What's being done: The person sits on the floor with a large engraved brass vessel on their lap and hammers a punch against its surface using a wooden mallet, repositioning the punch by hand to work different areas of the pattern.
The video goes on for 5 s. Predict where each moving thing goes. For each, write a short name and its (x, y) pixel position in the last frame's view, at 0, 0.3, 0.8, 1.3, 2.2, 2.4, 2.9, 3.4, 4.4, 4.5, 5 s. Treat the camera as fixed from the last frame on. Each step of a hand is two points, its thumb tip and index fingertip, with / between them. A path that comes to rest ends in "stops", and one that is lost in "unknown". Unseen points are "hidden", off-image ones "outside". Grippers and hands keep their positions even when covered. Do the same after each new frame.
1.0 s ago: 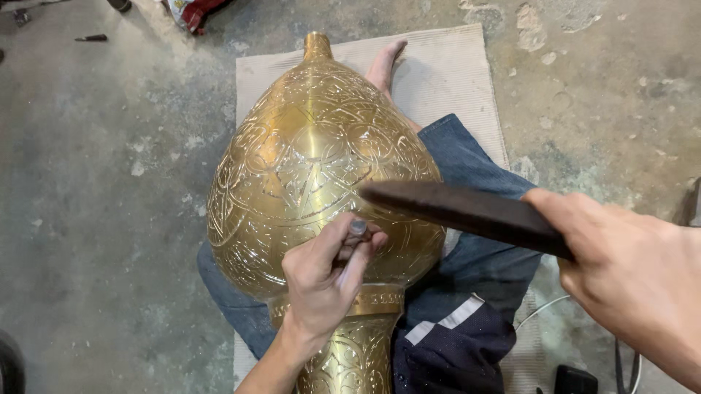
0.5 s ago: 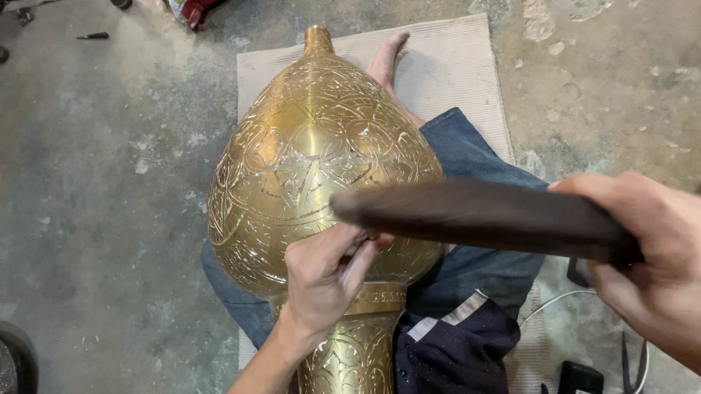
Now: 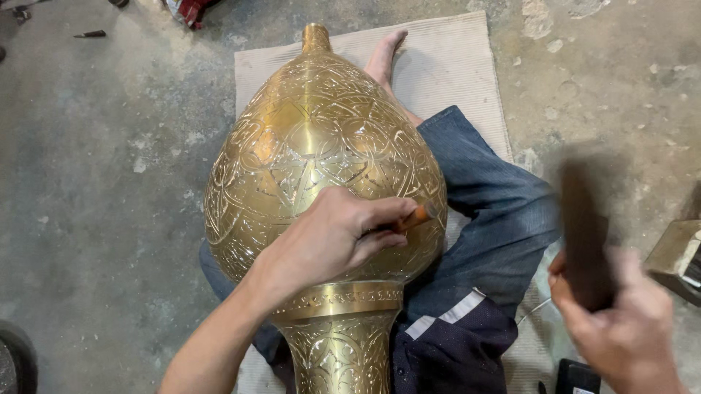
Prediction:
dark wooden mallet: (586, 235) (588, 277) (554, 294) (499, 302) (584, 291) (495, 276) (516, 221) (516, 221) (556, 223) (505, 222) (493, 237)
orange-handled metal punch: (410, 219) (416, 233) (429, 243) (428, 260) (431, 244) (404, 204) (401, 212) (384, 212) (381, 221) (382, 221) (369, 236)
left hand: (403, 238)/(415, 217) (410, 243)/(427, 226) (421, 260)/(427, 245) (409, 273)/(418, 265) (421, 256)/(434, 247) (408, 218)/(420, 199) (399, 222)/(412, 203) (389, 230)/(393, 196) (386, 240)/(394, 212) (384, 242)/(392, 211) (385, 242)/(393, 219)
right hand: (562, 286)/(572, 245) (537, 307)/(565, 284) (497, 311)/(527, 287) (484, 326)/(509, 302) (500, 301)/(528, 273) (495, 307)/(510, 272) (564, 257)/(566, 218) (572, 262)/(560, 211) (547, 261)/(562, 212) (543, 264)/(537, 216) (556, 262)/(553, 217)

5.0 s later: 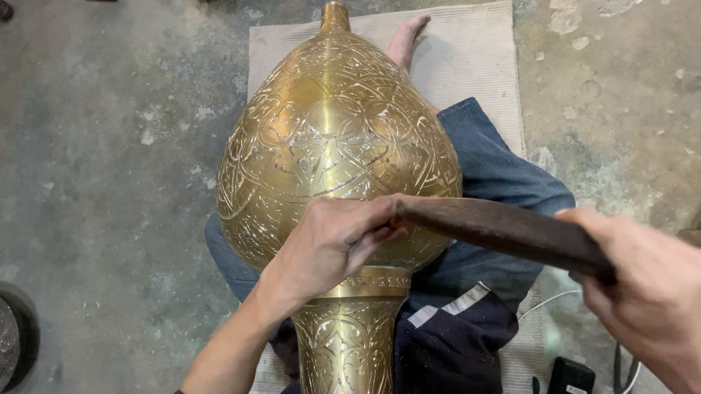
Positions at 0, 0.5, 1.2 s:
dark wooden mallet: (508, 232) (489, 218) (592, 256)
orange-handled metal punch: (386, 222) (368, 229) (420, 221)
left hand: (401, 229)/(412, 206) (377, 230)/(385, 221) (412, 233)/(424, 216)
right hand: (571, 261)/(574, 216) (592, 255)/(566, 195) (556, 281)/(568, 262)

